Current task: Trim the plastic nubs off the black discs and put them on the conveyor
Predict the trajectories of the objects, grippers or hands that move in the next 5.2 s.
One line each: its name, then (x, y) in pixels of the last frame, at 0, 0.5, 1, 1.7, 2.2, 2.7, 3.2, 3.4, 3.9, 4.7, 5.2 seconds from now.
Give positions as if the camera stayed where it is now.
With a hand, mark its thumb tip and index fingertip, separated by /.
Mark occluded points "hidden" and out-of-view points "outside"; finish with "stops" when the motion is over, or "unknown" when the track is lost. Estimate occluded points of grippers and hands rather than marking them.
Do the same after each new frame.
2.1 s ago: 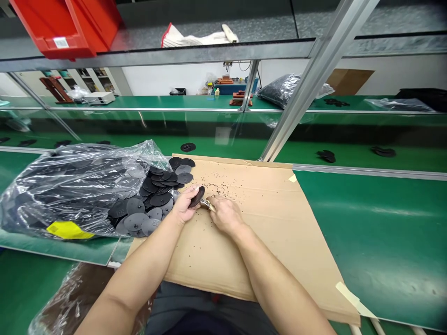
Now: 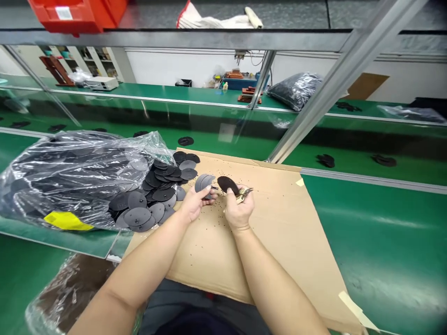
small cutting pliers: (244, 195) (229, 194) (227, 194) (229, 193) (228, 196) (225, 196) (218, 203) (217, 202) (223, 199) (238, 193) (238, 194)
stack of black discs: (204, 183) (202, 184) (205, 188) (210, 192) (212, 193) (210, 189) (208, 195) (210, 195) (214, 192) (211, 190) (221, 175)
single black disc: (228, 185) (213, 187) (211, 192) hidden hidden hidden hidden hidden hidden hidden hidden
left hand: (212, 186)/(209, 186) (211, 187)/(206, 182) (209, 188)/(205, 179) (214, 193)/(214, 185) (214, 193)/(215, 188) (211, 188)/(209, 184) (207, 186)/(213, 187) (206, 186)/(214, 187) (208, 184)/(214, 184) (208, 187)/(210, 181) (219, 174)/(212, 166)
right hand: (229, 188)/(232, 188) (219, 191)/(221, 182) (218, 192)/(218, 190) (217, 192)/(219, 191) (215, 193)/(218, 195) (214, 194)/(214, 188) (212, 199)/(207, 194) (213, 199)/(207, 194) (215, 195)/(212, 189) (231, 186)/(229, 185) (231, 188)/(228, 188)

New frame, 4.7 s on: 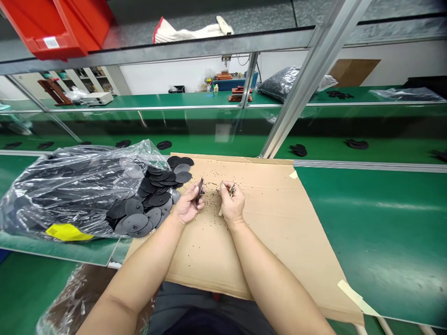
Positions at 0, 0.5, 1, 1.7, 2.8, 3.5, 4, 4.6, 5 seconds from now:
small cutting pliers: (230, 191) (230, 191) (230, 192) (227, 193) (217, 193) stops
stack of black discs: (199, 190) (215, 173) (238, 147) (191, 149) stops
left hand: (199, 187)/(203, 182) (210, 175)/(204, 167) (229, 152)/(227, 143) (217, 188)/(224, 188) (221, 196)/(221, 184) (213, 189)/(220, 186) stops
right hand: (223, 185)/(222, 184) (223, 186)/(221, 186) (223, 186)/(221, 187) (220, 188)/(218, 190) (211, 195)/(210, 195) stops

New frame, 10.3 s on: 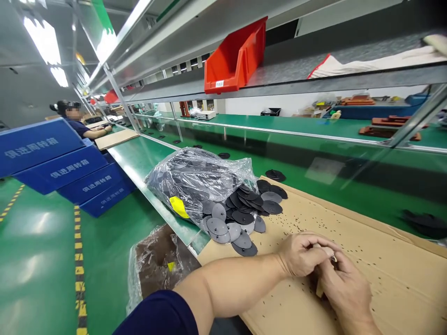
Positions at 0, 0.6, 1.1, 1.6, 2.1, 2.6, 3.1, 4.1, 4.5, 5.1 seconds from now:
small cutting pliers: (330, 261) (363, 266) (380, 220) (379, 207) (386, 244) (405, 288) (385, 286) (346, 266) stops
stack of black discs: (424, 223) (424, 223) (424, 223) (409, 212) (345, 220) (340, 255) (340, 260) (309, 235) stops
left hand: (336, 251)/(342, 245) (337, 257)/(335, 248) (331, 248)/(333, 247) (339, 250)/(343, 257) (334, 242)/(322, 231) (340, 262)/(336, 263) (336, 254)/(335, 250) (319, 235)/(308, 233) (323, 237)/(310, 234) (322, 237)/(308, 234)
right hand: (317, 249)/(322, 263) (335, 255)/(365, 254) (374, 235)/(379, 223) (377, 202)/(394, 203) (364, 243)/(362, 223) (379, 269)/(381, 269) (358, 270)/(361, 269) (337, 267)/(344, 248) (337, 267)/(340, 251) (342, 272)/(339, 252)

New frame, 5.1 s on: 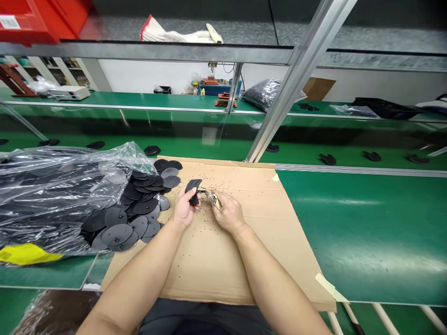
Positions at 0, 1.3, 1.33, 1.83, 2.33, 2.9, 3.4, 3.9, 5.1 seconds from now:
small cutting pliers: (214, 199) (212, 201) (212, 201) (206, 206) (206, 206) (234, 187) (158, 198) (185, 174) (225, 201)
stack of black discs: (193, 191) (195, 193) (195, 194) (196, 199) (197, 201) (195, 190) (194, 196) (194, 202) (207, 198)
single black disc: hidden hidden hidden hidden hidden hidden (154, 200) (174, 176) (214, 200)
right hand: (213, 202)/(210, 191) (210, 206)/(207, 194) (209, 207)/(206, 194) (209, 212)/(202, 201) (213, 213)/(206, 207) (221, 189)/(225, 176) (164, 207)/(163, 199) (179, 177)/(180, 175) (213, 197)/(218, 200)

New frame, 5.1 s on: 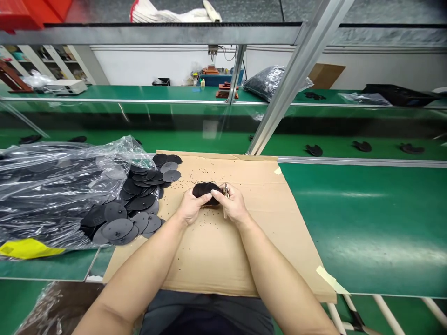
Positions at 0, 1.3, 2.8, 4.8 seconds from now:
small cutting pliers: (226, 195) (216, 199) (224, 202) (230, 194)
left hand: (212, 194)/(211, 187) (205, 185)/(207, 183) (207, 197)/(202, 194) (194, 136)/(189, 129)
right hand: (213, 191)/(218, 194) (211, 195)/(206, 192) (216, 194)/(218, 189) (225, 182)/(223, 180)

